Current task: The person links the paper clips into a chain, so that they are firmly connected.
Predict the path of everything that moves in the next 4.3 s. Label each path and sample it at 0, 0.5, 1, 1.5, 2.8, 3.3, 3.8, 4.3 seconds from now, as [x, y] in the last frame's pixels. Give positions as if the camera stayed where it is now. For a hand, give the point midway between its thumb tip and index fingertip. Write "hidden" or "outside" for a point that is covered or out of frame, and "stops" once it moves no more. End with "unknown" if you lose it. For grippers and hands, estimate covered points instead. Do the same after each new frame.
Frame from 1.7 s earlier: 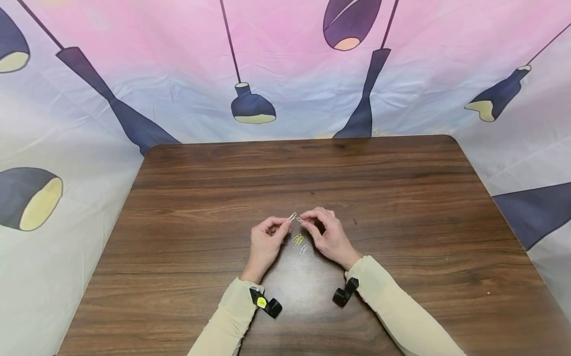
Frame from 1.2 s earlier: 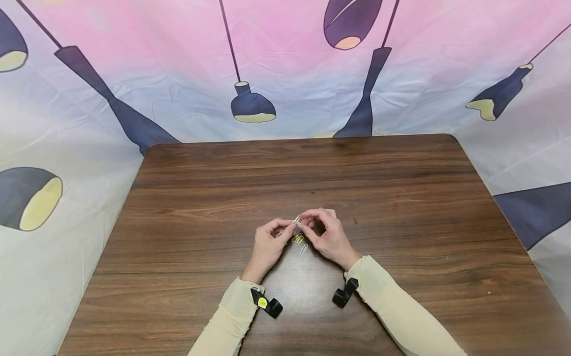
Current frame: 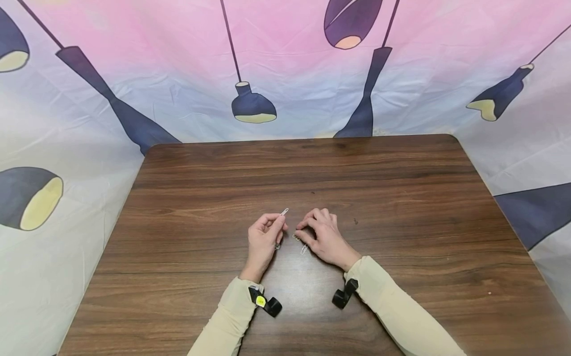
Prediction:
white paper clip chain: [282, 222] [282, 219] [288, 218] [287, 216] [294, 222] [293, 222] [296, 226] [292, 219]
white paper clip: [304, 248] [304, 248] [304, 248] [304, 248] [301, 220] stops
yellow paper clip: [300, 239] [298, 236] [300, 223] [299, 223] hidden [303, 226] stops
left hand: [276, 219] [276, 218] [280, 222] [279, 221] [286, 227] stops
right hand: [289, 233] [291, 235] [295, 223] [293, 226] [294, 224] [294, 220] stops

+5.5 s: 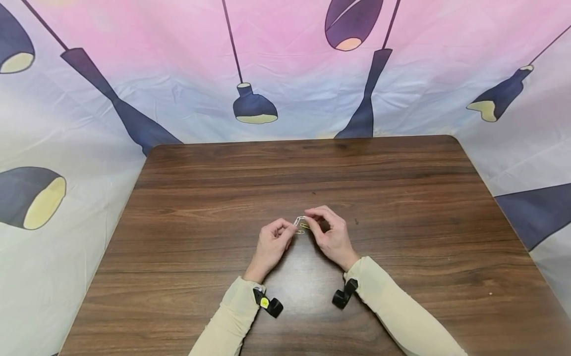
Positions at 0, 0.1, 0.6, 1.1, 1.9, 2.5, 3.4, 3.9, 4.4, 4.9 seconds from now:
white paper clip chain: [296, 223] [297, 223] [298, 228] [287, 225] [289, 224] [296, 226] [288, 233] [291, 228] stops
white paper clip: [303, 218] [303, 218] [301, 224] [288, 214] [291, 218] hidden hidden hidden hidden hidden
left hand: [290, 229] [292, 227] [291, 230] [281, 220] [281, 220] [288, 228] stops
right hand: [299, 217] [299, 217] [299, 219] [295, 223] [298, 230] [296, 221] [291, 223] [293, 222] [292, 224] [297, 222]

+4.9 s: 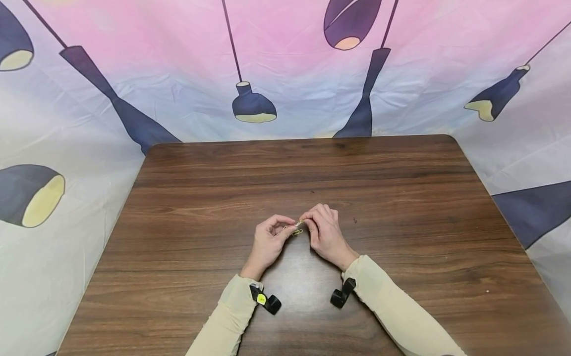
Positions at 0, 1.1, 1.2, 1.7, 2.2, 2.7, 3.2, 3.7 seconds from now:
white paper clip chain: [293, 228] [293, 236] [296, 235] [282, 226] [285, 227] [290, 232] [292, 231] [299, 217]
yellow paper clip: [300, 223] [301, 223] [300, 223] [285, 212] [288, 214] [293, 219] [293, 220] [315, 203]
yellow paper clip: [298, 232] [298, 232] [298, 232] [298, 232] [295, 235] [298, 219] [297, 218] [324, 200]
left hand: [288, 227] [291, 226] [290, 227] [276, 219] [278, 220] [284, 224] stops
right hand: [296, 220] [296, 219] [296, 219] [289, 234] [290, 235] [290, 222] [291, 221] [314, 200]

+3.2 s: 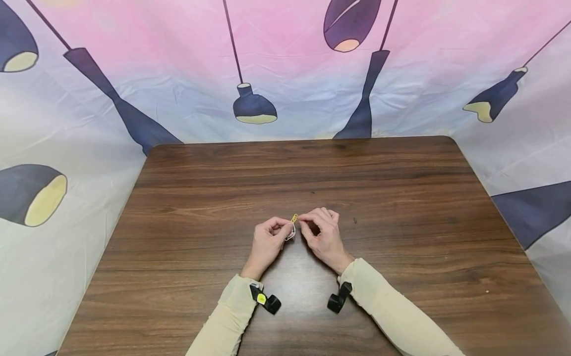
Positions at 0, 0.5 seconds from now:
white paper clip chain: [292, 231] [299, 217]
yellow paper clip: [294, 220] [315, 203]
yellow paper clip: [297, 218] [323, 200]
right hand: [292, 221] [314, 200]

